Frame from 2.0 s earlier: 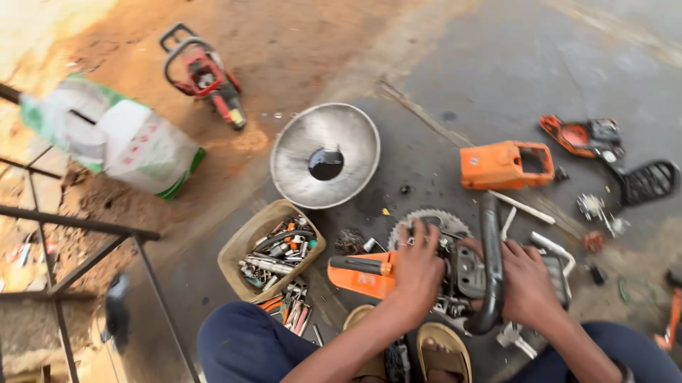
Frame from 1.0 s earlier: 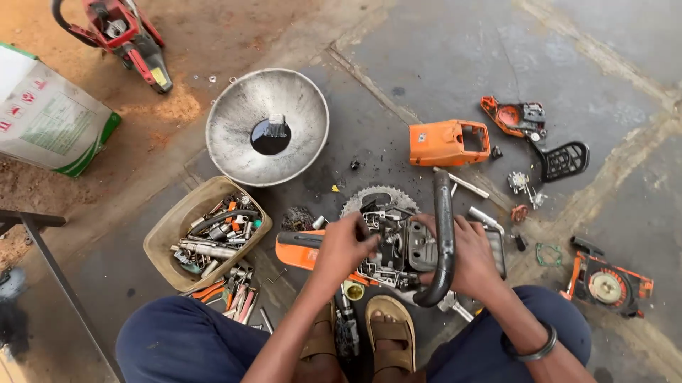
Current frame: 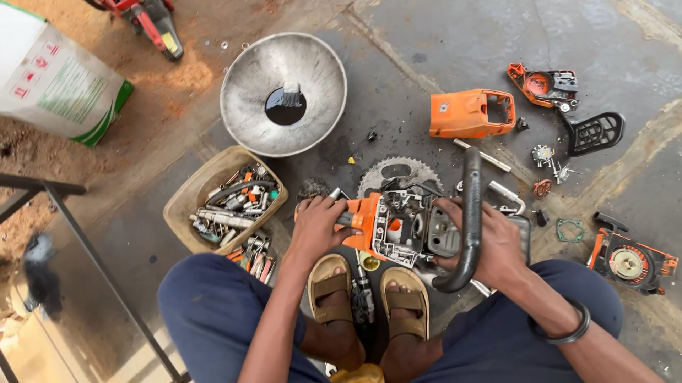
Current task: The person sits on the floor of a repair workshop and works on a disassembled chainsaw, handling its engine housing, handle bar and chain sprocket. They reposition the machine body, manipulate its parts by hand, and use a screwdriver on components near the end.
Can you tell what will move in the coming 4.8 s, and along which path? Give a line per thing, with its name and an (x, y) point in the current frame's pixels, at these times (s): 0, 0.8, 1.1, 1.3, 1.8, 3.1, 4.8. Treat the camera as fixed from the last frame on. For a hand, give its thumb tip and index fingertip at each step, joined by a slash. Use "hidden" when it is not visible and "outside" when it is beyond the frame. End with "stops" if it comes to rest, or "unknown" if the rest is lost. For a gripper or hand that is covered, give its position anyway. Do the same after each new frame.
orange chainsaw body with black handle bar: (410, 227) (401, 219) (402, 222) (405, 222) (409, 225) (413, 216) (414, 246)
left hand: (360, 236)/(345, 211) (359, 218)/(347, 191) (355, 221)/(350, 193) (373, 194)/(379, 166) (410, 174)/(421, 144) (391, 187)/(372, 187) (378, 229)/(364, 209)
right hand: (438, 267)/(439, 198) (420, 256)/(432, 197) (424, 260)/(435, 198) (425, 263)/(432, 203) (428, 265)/(434, 203) (510, 200)/(493, 201) (506, 235)/(492, 228)

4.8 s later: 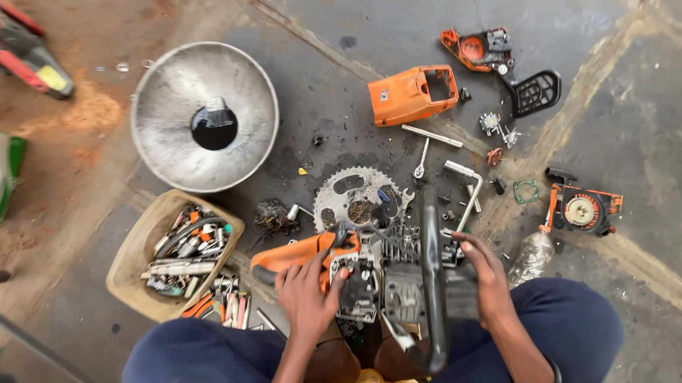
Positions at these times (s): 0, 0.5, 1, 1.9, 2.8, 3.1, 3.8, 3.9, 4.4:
orange chainsaw body with black handle bar: (384, 279) (384, 285) (381, 280) (429, 251) (378, 240) (369, 233) (368, 234) stops
right hand: (469, 246)/(454, 236) (474, 253)/(461, 246) (487, 265)/(475, 259) (450, 310)/(458, 301) (355, 182)/(364, 178) (359, 178)/(369, 171) (371, 208)/(367, 216) (372, 205)/(367, 215) (380, 195)/(380, 211)

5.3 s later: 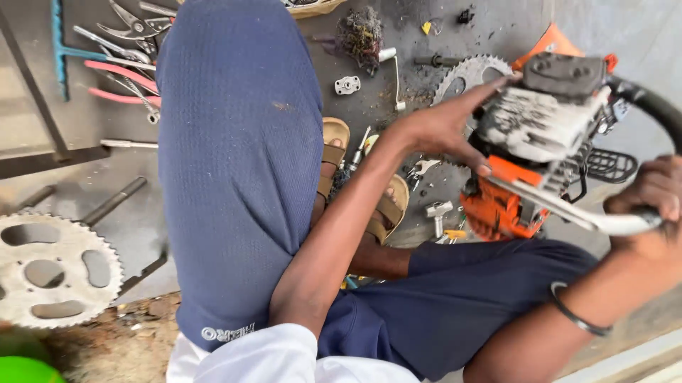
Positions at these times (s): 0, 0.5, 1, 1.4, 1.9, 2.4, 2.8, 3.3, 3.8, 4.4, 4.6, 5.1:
orange chainsaw body with black handle bar: (538, 138) (580, 168) (570, 173) (564, 170) (553, 175) (554, 178) (543, 174) (583, 178) (573, 152) (546, 132) (530, 126) (528, 121)
left hand: (481, 182)/(512, 75) (500, 215)/(574, 104) (516, 203)/(569, 120) (500, 209)/(550, 120) (481, 227)/(525, 133) (496, 236)/(519, 141) (473, 225)/(507, 137) (481, 237)/(504, 130) (482, 214)/(511, 110) (465, 140)/(429, 75) (478, 120)/(418, 90) (496, 123)/(436, 89)
right hand: (676, 172)/outside outside outside/(681, 241) outside/(675, 223) outside/(664, 223) (680, 242)/(672, 220) outside/(666, 231) outside (661, 179)/(674, 167) (574, 119)/(587, 113) (581, 110)/(592, 104) (587, 87)/(589, 88)

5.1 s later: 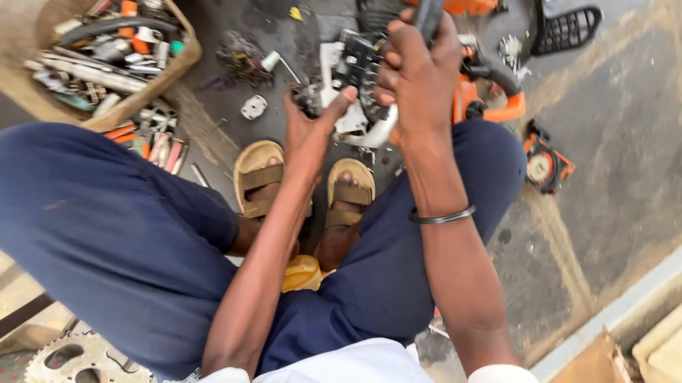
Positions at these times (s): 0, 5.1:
orange chainsaw body with black handle bar: (378, 80) (411, 32)
left hand: (349, 98)/(296, 81) (482, 243)/(507, 196)

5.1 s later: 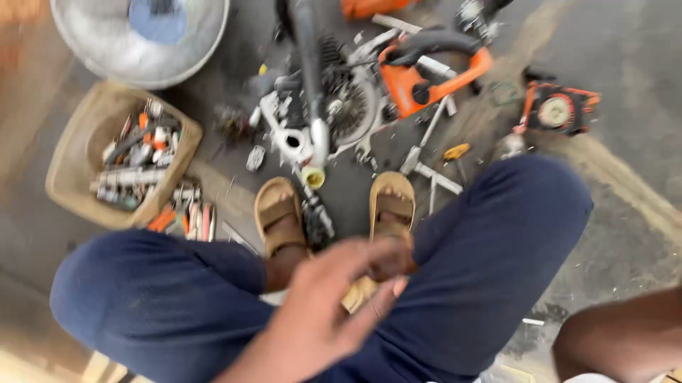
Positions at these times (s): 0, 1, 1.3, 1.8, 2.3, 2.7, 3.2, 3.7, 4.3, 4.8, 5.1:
green-handled screwdriver: hidden (467, 150) (473, 156) (458, 170) (445, 172) (445, 173) (412, 196) (399, 161) (401, 157) (400, 161) (396, 167)
left hand: (398, 290)/(401, 250) (347, 201)/(348, 182) (354, 207)/(351, 188) (353, 208)/(354, 190) (348, 205)/(351, 190) (345, 204)/(349, 189) (347, 204)/(355, 187) (361, 182)/(365, 178) (358, 185)/(366, 178) (358, 181)/(363, 179) (353, 179)/(359, 177)

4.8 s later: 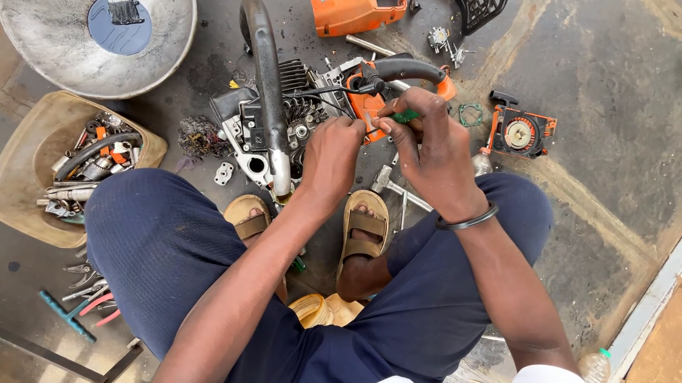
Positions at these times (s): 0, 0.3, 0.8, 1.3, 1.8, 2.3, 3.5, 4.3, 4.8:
orange chainsaw body with black handle bar: (309, 115) (309, 115) (309, 115) (309, 115) (309, 115) (296, 119) (316, 105) (313, 125) (320, 108)
green-handled screwdriver: (401, 118) (396, 125) (373, 123) (383, 123) (385, 123) (380, 129) (385, 116) (395, 136) (396, 129)
left hand: (350, 141)/(355, 138) (344, 139)/(351, 136) (356, 135)/(370, 115) (317, 109)/(323, 85) (354, 122)/(356, 105) (369, 134)/(370, 129) (336, 147)/(325, 87) (266, 202)/(280, 140) (264, 212)/(310, 171)
right hand: (385, 121)/(408, 97) (381, 127)/(401, 107) (357, 129)/(376, 87) (371, 130)/(392, 75) (381, 128)/(387, 81) (382, 131)/(393, 79) (385, 123)/(391, 91) (404, 146)/(411, 114) (402, 139)/(408, 111)

